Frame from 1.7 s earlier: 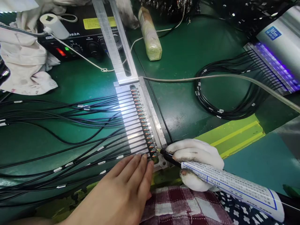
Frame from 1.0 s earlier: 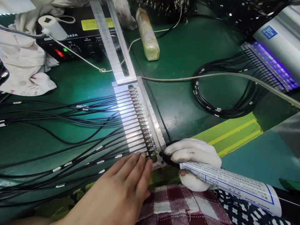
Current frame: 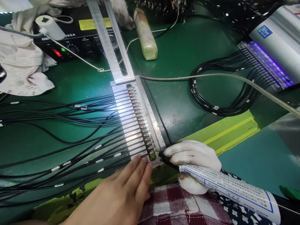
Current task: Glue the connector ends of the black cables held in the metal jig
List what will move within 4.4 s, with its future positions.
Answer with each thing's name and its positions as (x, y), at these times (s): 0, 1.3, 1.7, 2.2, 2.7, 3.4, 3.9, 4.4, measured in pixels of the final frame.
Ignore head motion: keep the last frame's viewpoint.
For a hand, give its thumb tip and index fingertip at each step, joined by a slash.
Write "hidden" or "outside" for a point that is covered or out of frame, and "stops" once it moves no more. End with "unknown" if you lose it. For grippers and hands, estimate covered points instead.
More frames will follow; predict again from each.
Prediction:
glue dispenser pen with white label: (222, 184) (225, 186) (223, 184) (221, 182) (222, 182) (225, 184) (240, 174) (273, 63)
right hand: (180, 177)/(173, 163) (180, 180)/(174, 165) (181, 178)/(174, 165) (179, 177)/(173, 162) (179, 176)/(173, 161) (181, 179)/(174, 165) (204, 169)/(191, 157) (287, 36)/(232, 48)

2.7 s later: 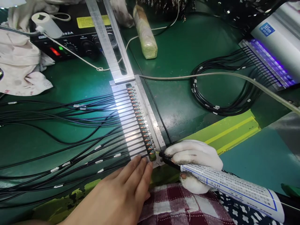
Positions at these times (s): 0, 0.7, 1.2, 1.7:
glue dispenser pen with white label: (224, 183) (227, 185) (243, 175) (278, 60)
right hand: (180, 177)/(174, 162) (182, 180)/(175, 165) (205, 170)/(192, 157) (293, 32)/(235, 46)

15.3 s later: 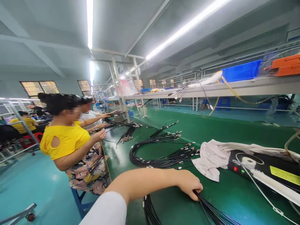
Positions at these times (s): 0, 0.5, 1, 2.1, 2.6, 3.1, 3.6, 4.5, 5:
bundle of black cables with connectors: (199, 199) (206, 208) (169, 216) (178, 193) (161, 195) (164, 196) (163, 192) (175, 187) (172, 186)
left hand: (198, 206)/(196, 191) (212, 201)/(202, 196) (200, 192)/(192, 192) (204, 178)/(197, 183) (201, 202)/(200, 192) outside outside outside (206, 221)/(188, 209)

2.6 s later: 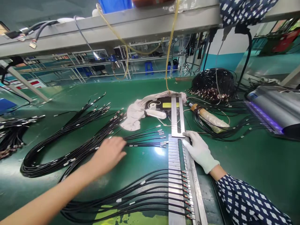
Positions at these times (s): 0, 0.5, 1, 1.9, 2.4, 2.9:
bundle of black cables with connectors: (77, 184) (77, 184) (80, 180) (87, 167) (85, 168) (95, 163)
left hand: (124, 155)/(124, 149) (136, 189)/(133, 187) (125, 212)/(129, 203) (128, 175)/(119, 186) (120, 168)/(110, 171) (121, 153)/(124, 148)

